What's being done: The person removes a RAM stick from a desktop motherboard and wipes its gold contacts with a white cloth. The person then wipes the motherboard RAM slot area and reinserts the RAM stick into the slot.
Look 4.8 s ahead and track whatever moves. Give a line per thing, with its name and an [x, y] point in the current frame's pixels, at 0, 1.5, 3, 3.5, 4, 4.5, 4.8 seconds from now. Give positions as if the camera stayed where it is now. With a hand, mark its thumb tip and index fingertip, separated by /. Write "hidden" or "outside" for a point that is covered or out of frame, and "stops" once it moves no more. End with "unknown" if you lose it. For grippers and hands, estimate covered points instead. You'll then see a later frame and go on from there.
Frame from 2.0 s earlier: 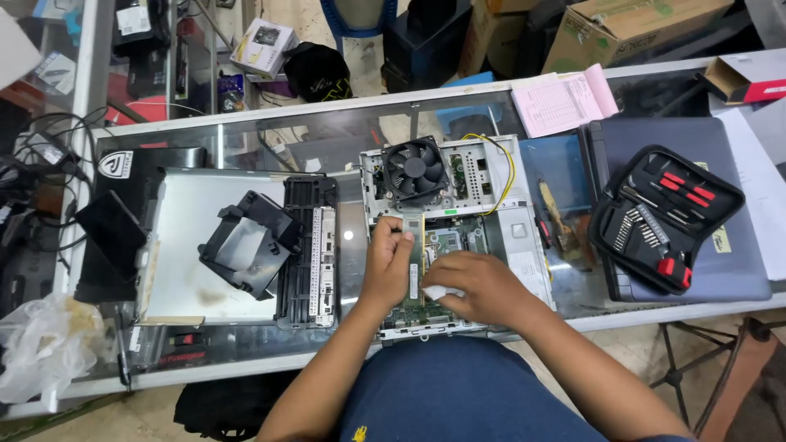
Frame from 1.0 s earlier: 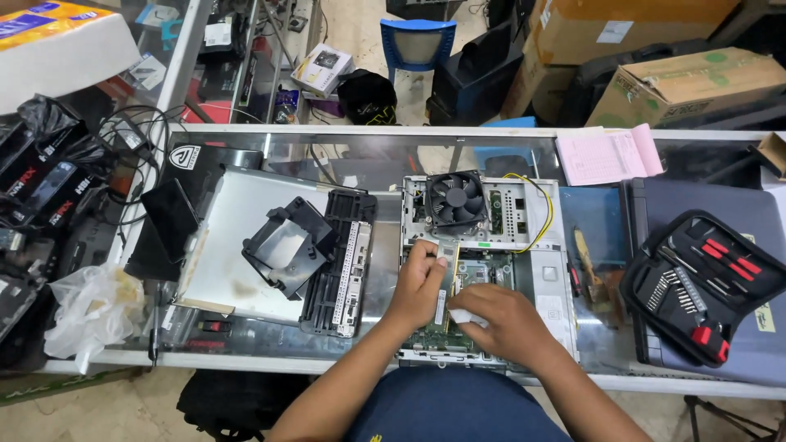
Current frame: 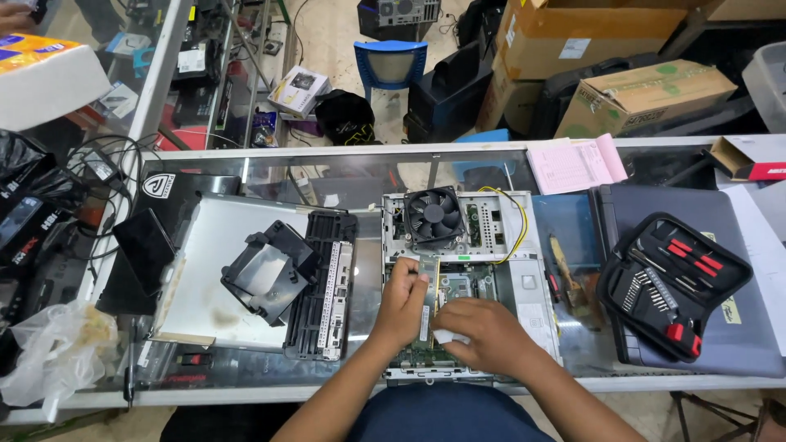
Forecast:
small white cloth: [447, 336] [451, 319] [451, 334] [449, 337] [449, 329] [449, 324] [448, 332]

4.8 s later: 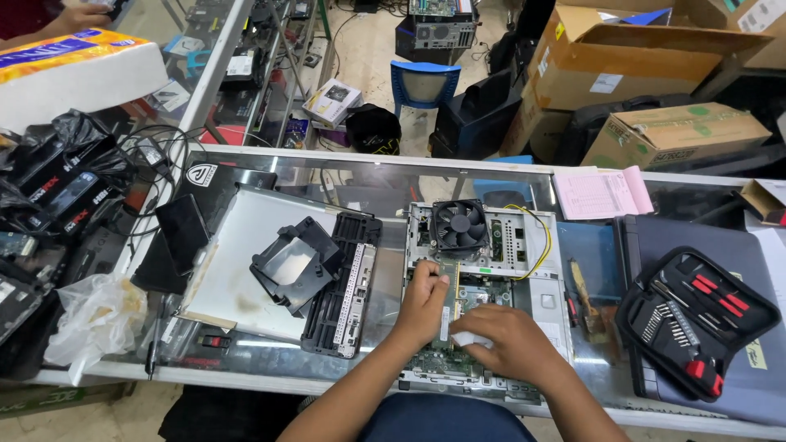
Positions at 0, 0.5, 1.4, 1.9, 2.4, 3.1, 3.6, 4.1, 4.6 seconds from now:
right hand: [469, 343]/[451, 335] [470, 332]/[455, 322] [476, 340]/[452, 320] [473, 334]/[457, 324] [472, 335]/[455, 326] [470, 330]/[458, 321] [470, 332]/[457, 323] stops

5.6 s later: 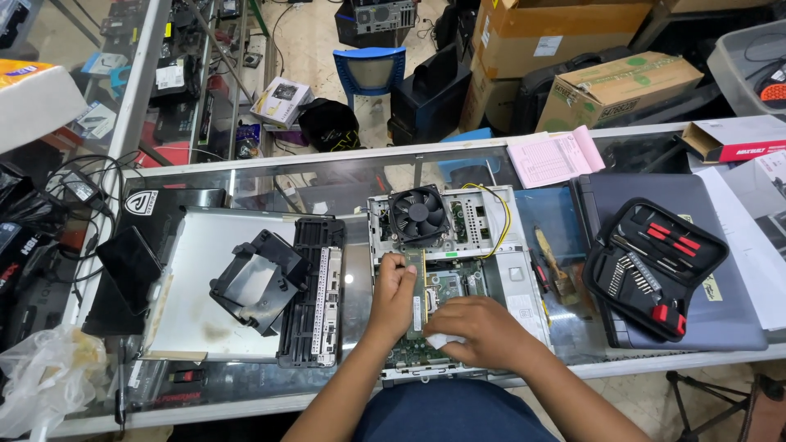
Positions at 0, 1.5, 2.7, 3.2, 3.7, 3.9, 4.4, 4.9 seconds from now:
small white cloth: [441, 340] [443, 320] [441, 323] [442, 323] [441, 328] [442, 314] [441, 319] [442, 328]
right hand: [448, 337]/[427, 337] [440, 322]/[427, 316] [437, 324]/[428, 318] [437, 324]/[427, 319] [437, 330]/[428, 324] [438, 317]/[427, 310] [438, 322]/[427, 315] [437, 330]/[429, 324]

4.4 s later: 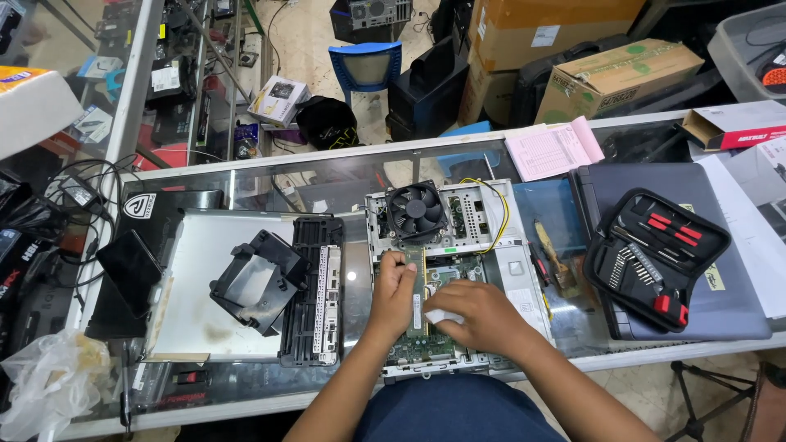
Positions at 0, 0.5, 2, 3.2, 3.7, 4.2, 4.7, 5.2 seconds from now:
small white cloth: [440, 316] [440, 324] [443, 322] [446, 296] [449, 280] [445, 306] [445, 322] [444, 326]
left hand: [409, 266]/[410, 264] [409, 266]/[409, 264] [413, 270]/[414, 270] [423, 269]/[426, 267] [423, 271]/[428, 272] [422, 272]/[427, 272] [420, 270]/[423, 269] [418, 269]/[420, 270]
right hand: [437, 319]/[425, 312] [436, 327]/[428, 320] [439, 325]/[429, 319] [440, 299]/[429, 289] [446, 283]/[438, 274] [443, 307]/[432, 298] [443, 322]/[434, 315] [442, 328]/[434, 319]

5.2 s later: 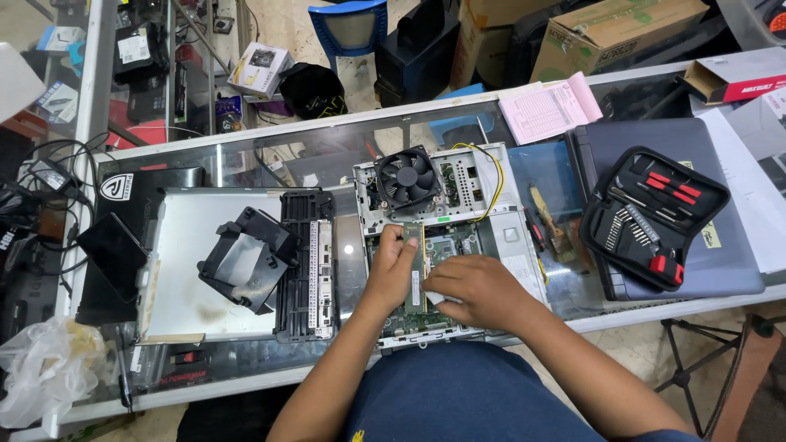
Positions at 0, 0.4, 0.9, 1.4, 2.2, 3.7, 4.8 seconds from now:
small white cloth: [438, 297] [438, 297] [439, 309] [439, 308] [446, 295] [439, 251] [440, 240]
right hand: [436, 299]/[427, 290] [438, 297]/[428, 290] [436, 309]/[423, 302] [436, 308]/[423, 302] [438, 295]/[426, 293] [436, 254]/[430, 242] [435, 243]/[427, 233]

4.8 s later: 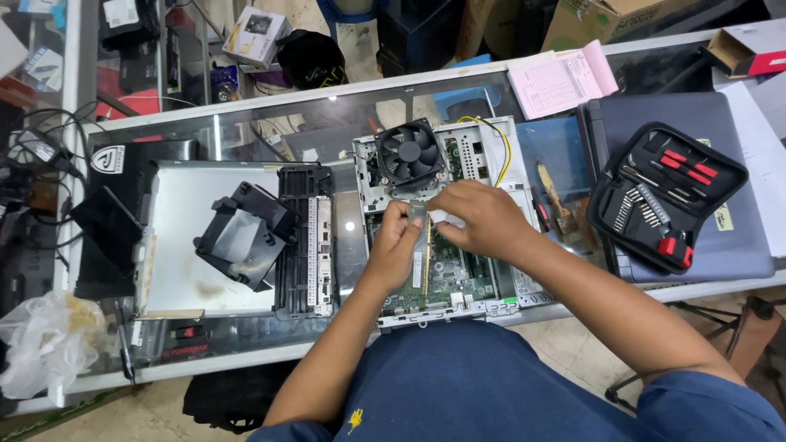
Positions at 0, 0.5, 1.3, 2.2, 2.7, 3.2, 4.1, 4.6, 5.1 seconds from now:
small white cloth: [443, 217] [442, 220] [439, 234] [438, 236] [437, 249] [437, 268] [437, 275] [438, 273] [437, 280]
left hand: [417, 220]/[420, 219] [415, 220]/[417, 221] [413, 217]/[416, 216] [414, 215]/[415, 214] [408, 215]/[410, 213] stops
right hand: [438, 221]/[430, 210] [438, 223]/[429, 214] [435, 235]/[427, 227] [432, 240]/[425, 230] [428, 253]/[422, 242] [435, 269]/[423, 261] [435, 278]/[424, 269] [434, 276]/[421, 266] [435, 283]/[421, 274]

